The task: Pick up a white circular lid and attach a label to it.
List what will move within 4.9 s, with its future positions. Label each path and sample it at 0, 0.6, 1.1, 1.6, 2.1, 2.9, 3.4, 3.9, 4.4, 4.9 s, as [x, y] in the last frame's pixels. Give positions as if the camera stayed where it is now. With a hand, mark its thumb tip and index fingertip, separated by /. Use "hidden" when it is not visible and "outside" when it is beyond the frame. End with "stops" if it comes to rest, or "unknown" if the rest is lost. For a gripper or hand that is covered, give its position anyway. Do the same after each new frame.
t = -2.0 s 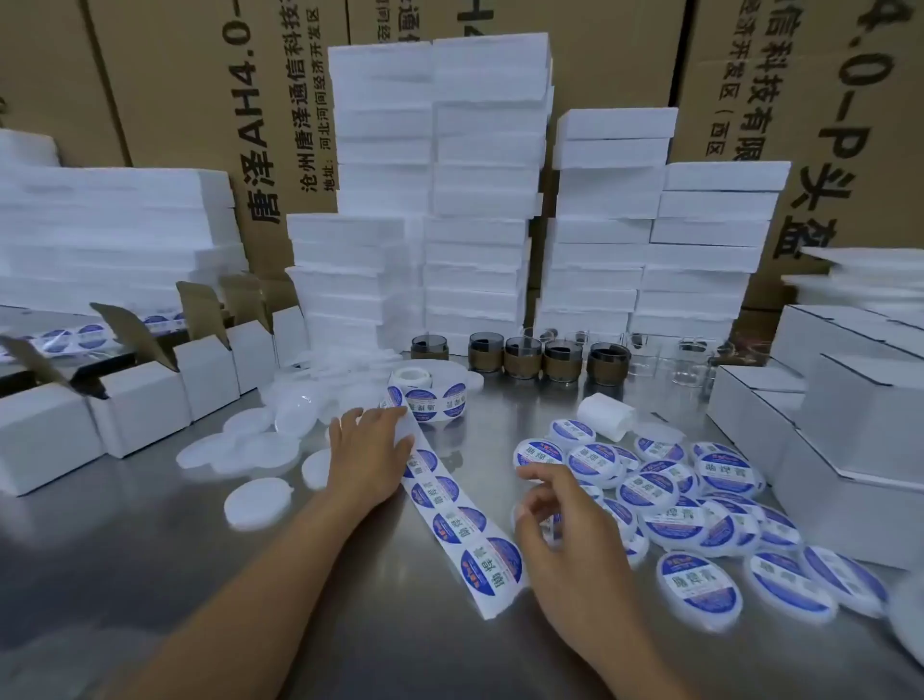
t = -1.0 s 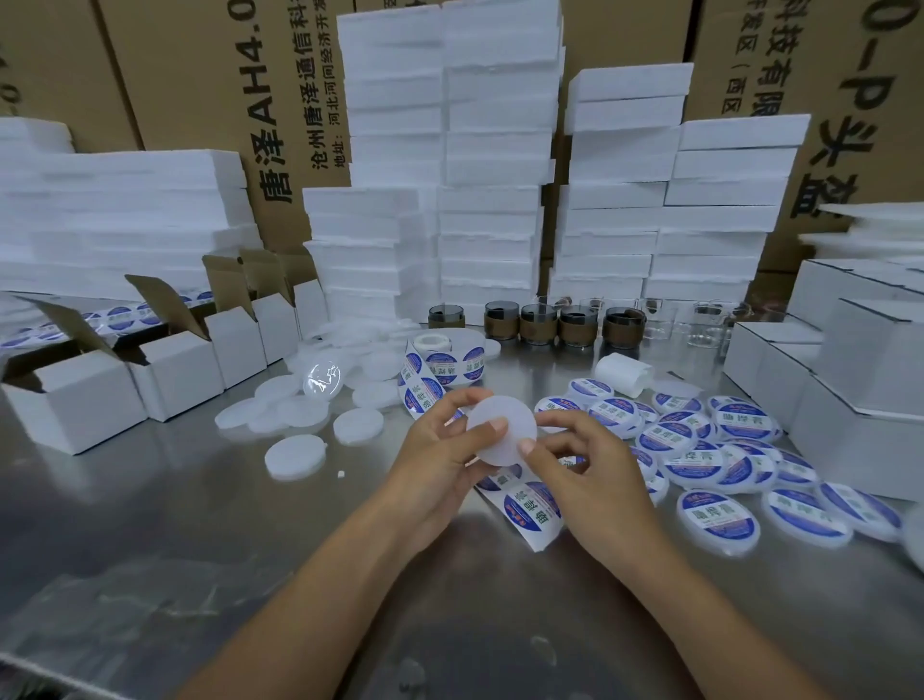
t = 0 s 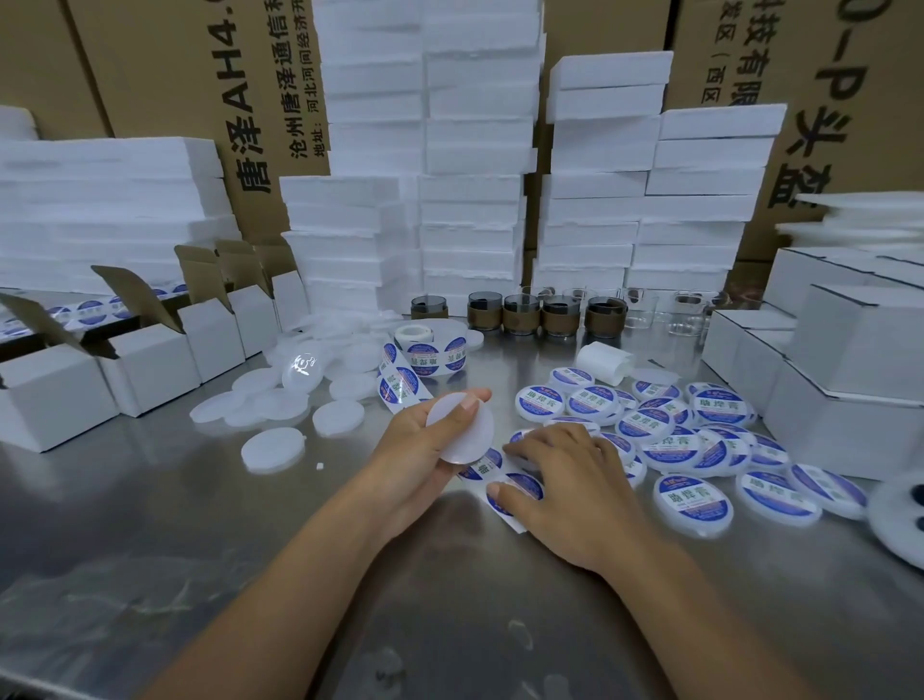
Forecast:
white circular lid: [461, 427] [454, 423] [454, 428] [463, 445] [461, 454] [416, 419] [453, 422] [463, 420] [471, 426] [476, 427]
roll strip of blue labels: [409, 393] [410, 389] [494, 376] [473, 386] [442, 396] [457, 403] [412, 399] stops
round blue and white label: [514, 492] [513, 490] [561, 421] [528, 417] [522, 436] [552, 386] [500, 390] [474, 417] [472, 425] [475, 426]
round blue and white label: [481, 463] [477, 466] [518, 377] [484, 385] [479, 394] [472, 405] hidden hidden hidden hidden
left hand: [476, 400]/[495, 390] [467, 396]/[484, 386] [474, 403]/[483, 390] [490, 399]/[501, 404] [491, 404]/[503, 420] [467, 398]/[446, 406] [422, 355]/[481, 375] [405, 363]/[481, 381] [415, 359]/[497, 386] [487, 398]/[502, 388]
right hand: [486, 477]/[497, 433] [485, 471]/[489, 439] [544, 399]/[567, 378] [507, 424]/[520, 372] [509, 429]/[510, 412] [573, 386]/[572, 381] [507, 393]/[513, 389] [485, 417]/[494, 412] [485, 421]/[496, 422] [486, 423]/[499, 424]

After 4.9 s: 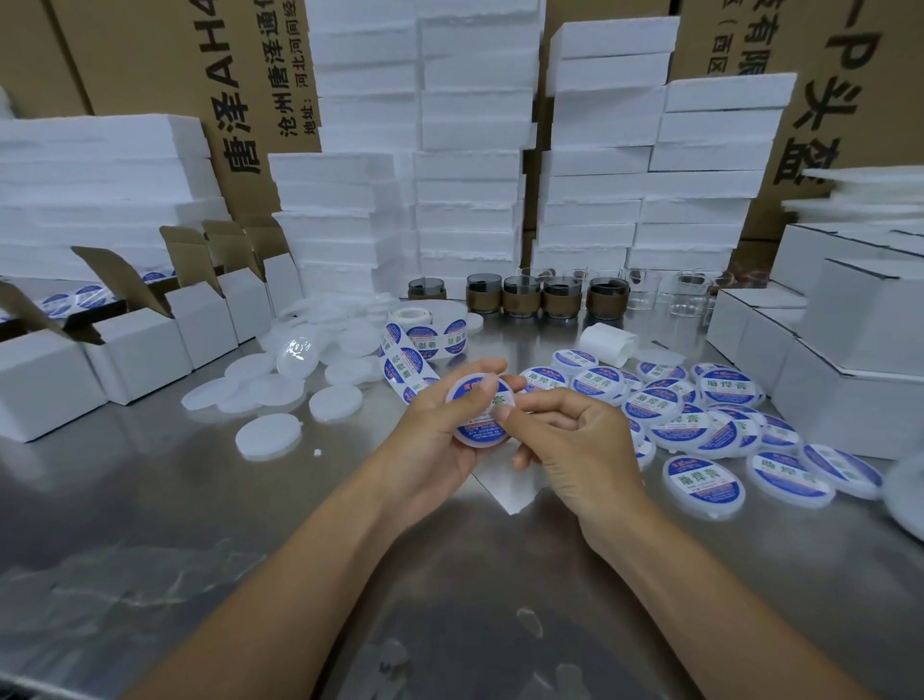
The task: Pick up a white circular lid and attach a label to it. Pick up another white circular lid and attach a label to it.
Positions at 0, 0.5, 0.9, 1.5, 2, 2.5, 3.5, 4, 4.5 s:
white circular lid: [479, 410] [481, 410] [491, 414] [502, 396] [504, 398] [498, 396] hidden hidden hidden
white circular lid: [335, 403] [335, 403] [335, 403] [335, 403] [335, 403] [335, 403] [350, 399] [356, 397] [435, 390]
round blue and white label: [479, 408] [481, 409] [491, 414] [502, 396] [504, 397] [498, 396] hidden hidden hidden
left hand: [491, 379]/[506, 369] [500, 397]/[512, 366] [498, 378]/[532, 367] [499, 378]/[521, 368] [526, 412]/[519, 378] [491, 369]/[512, 373] [370, 383]/[349, 359] [384, 412]/[356, 367] [468, 394]/[463, 361]
right hand: [490, 406]/[503, 406] [517, 402]/[512, 403] [507, 394]/[535, 421] [502, 391]/[513, 385] [529, 381]/[529, 381] [508, 395]/[510, 361] [623, 391]/[632, 378] [583, 389]/[580, 384] [471, 388]/[472, 376]

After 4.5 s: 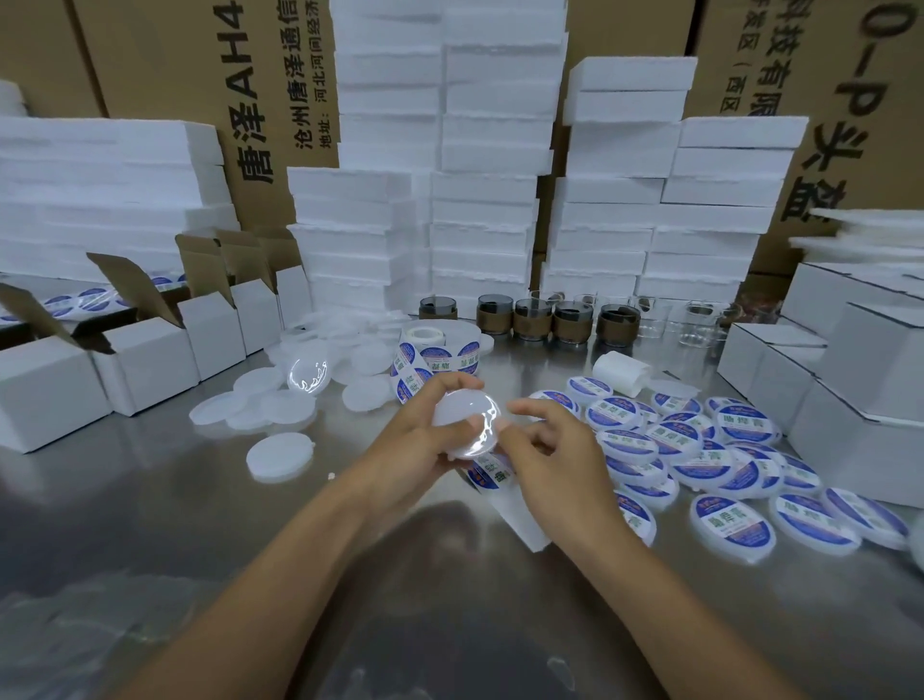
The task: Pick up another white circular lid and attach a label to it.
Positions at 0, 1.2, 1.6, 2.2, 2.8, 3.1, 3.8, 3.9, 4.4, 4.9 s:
white circular lid: [466, 423] [444, 432] [463, 437] [455, 437] [432, 424] [373, 402] [478, 415] [480, 415] [484, 419] [485, 421]
roll strip of blue labels: [419, 378] [484, 385] [485, 388] [462, 390] [474, 393] [423, 381] stops
round blue and white label: [488, 471] [516, 415] [505, 433] [511, 442] [536, 410] [536, 376] [479, 412] [480, 413] stops
round blue and white label: hidden hidden [484, 386] [476, 387] [469, 388] [429, 427] stops
left hand: [492, 424]/[488, 390] [450, 376]/[466, 393] [491, 402]/[505, 403] [490, 404]/[481, 413] [470, 391]/[458, 403] [403, 359]/[398, 379] [432, 350]/[497, 374] [436, 349]/[502, 375] [497, 399]/[511, 379] [499, 409]/[512, 377]
right hand: [495, 418]/[496, 405] [508, 418]/[526, 381] [492, 429]/[500, 392] [505, 428]/[504, 419] [556, 402]/[556, 405] [548, 384]/[552, 378] [493, 412]/[502, 407] [493, 412]/[501, 410] [495, 411]/[502, 415] [496, 413]/[506, 417]

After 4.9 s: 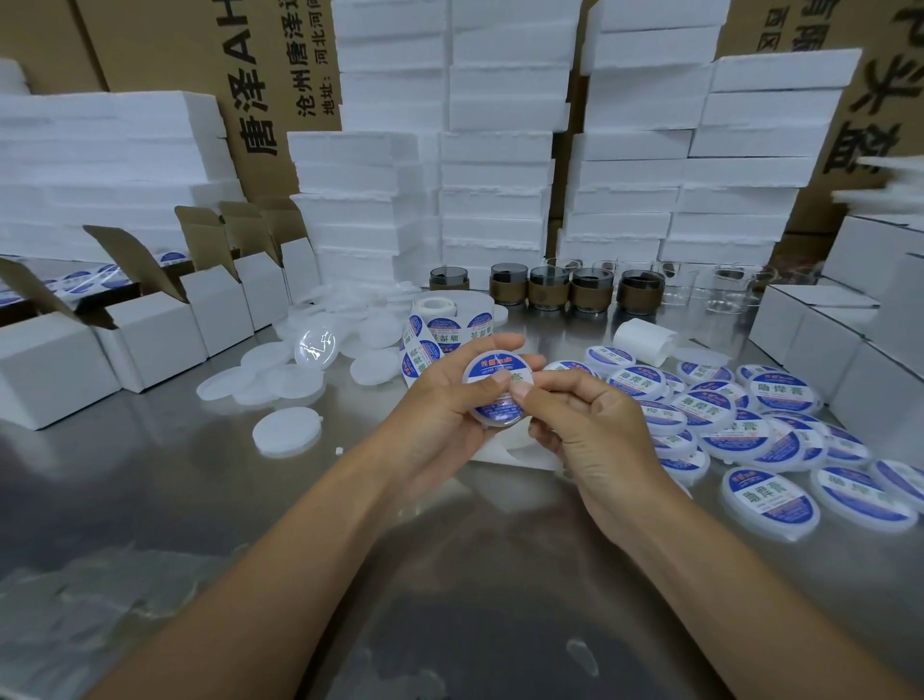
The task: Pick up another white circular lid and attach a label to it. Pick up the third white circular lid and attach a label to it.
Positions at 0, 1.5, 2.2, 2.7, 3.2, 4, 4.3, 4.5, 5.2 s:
white circular lid: [497, 388] [505, 377] [517, 374] [556, 351] [659, 400] hidden hidden hidden hidden
white circular lid: [374, 367] [374, 367] [374, 367] [374, 367] [387, 368] [384, 392] [419, 326] [514, 370] [454, 375]
round blue and white label: [497, 388] [505, 377] [517, 372] [556, 349] hidden hidden hidden hidden hidden
left hand: [512, 378]/[526, 343] [518, 364]/[527, 345] [533, 382]/[532, 355] [479, 333]/[489, 322] [386, 377]/[385, 348] [395, 393]/[370, 360] [446, 344]/[394, 283] [535, 409]/[508, 318] [456, 327]/[482, 326]
right hand: [509, 382]/[520, 386] [520, 370]/[522, 383] [542, 360]/[546, 364] [570, 355]/[580, 337] [654, 388]/[665, 372] [622, 374]/[619, 367] [574, 370]/[570, 353] [540, 356]/[531, 348] [493, 398]/[492, 387]

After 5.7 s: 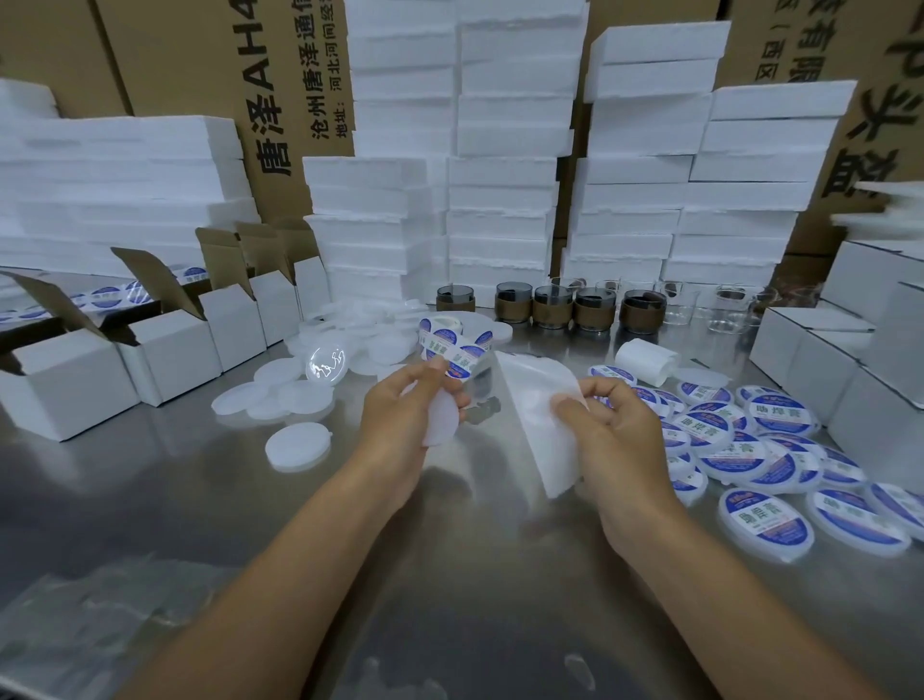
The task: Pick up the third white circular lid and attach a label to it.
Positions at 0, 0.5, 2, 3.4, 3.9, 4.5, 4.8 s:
white circular lid: [436, 414] [446, 420] [455, 432] [489, 417] [493, 420] [499, 423] [502, 423]
roll strip of blue labels: [484, 357] [486, 377] [507, 377] [451, 355] stops
round blue and white label: hidden [498, 388] [519, 429] [489, 415] [492, 417] [497, 421] [500, 421]
left hand: [443, 359]/[454, 370] [470, 384]/[475, 390] [498, 398]/[491, 410] [453, 337]/[516, 366] [466, 341]/[526, 370] [497, 357]/[535, 371] [522, 396]/[543, 369]
right hand: [553, 395]/[565, 397] [526, 393]/[536, 423] [546, 410]/[540, 415] [496, 401]/[513, 408] [500, 401]/[516, 411] [503, 401]/[521, 415] [509, 395]/[527, 415]

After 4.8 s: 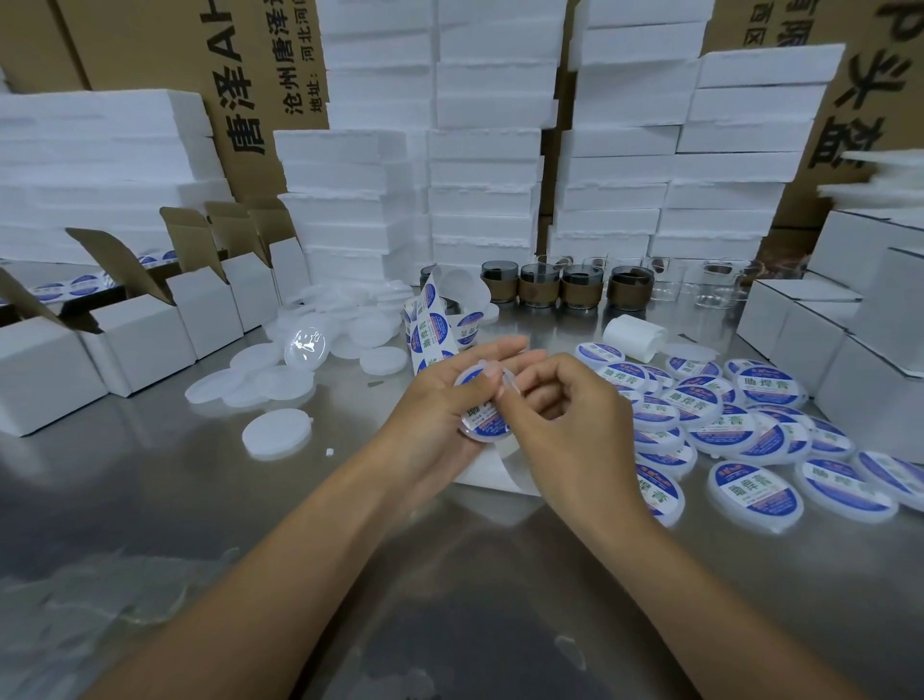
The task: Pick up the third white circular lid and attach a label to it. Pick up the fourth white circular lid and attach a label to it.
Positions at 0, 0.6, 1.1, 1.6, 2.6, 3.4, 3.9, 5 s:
white circular lid: [487, 401] [494, 396] [502, 375] [495, 368] [659, 389] hidden hidden hidden
white circular lid: [276, 433] [276, 433] [276, 433] [276, 433] hidden [476, 380] [382, 360] [550, 391]
roll strip of blue labels: [432, 336] [432, 336] [432, 336] [432, 336] [432, 336] [432, 336] [432, 336] [660, 326]
round blue and white label: [487, 401] [494, 396] [502, 373] [495, 366] hidden hidden hidden hidden
left hand: [508, 374]/[529, 345] [503, 361]/[521, 341] [524, 387]/[509, 363] [488, 373]/[496, 342] [316, 410]/[286, 385] [475, 345]/[459, 310] [377, 335]/[384, 305] [594, 347]/[601, 364]
right hand: [493, 373]/[512, 393] [513, 362]/[497, 384] [508, 365]/[514, 366] [517, 366]/[528, 359] [633, 379]/[670, 354] [495, 377]/[494, 369] [490, 349]/[482, 350] [619, 385]/[633, 375]

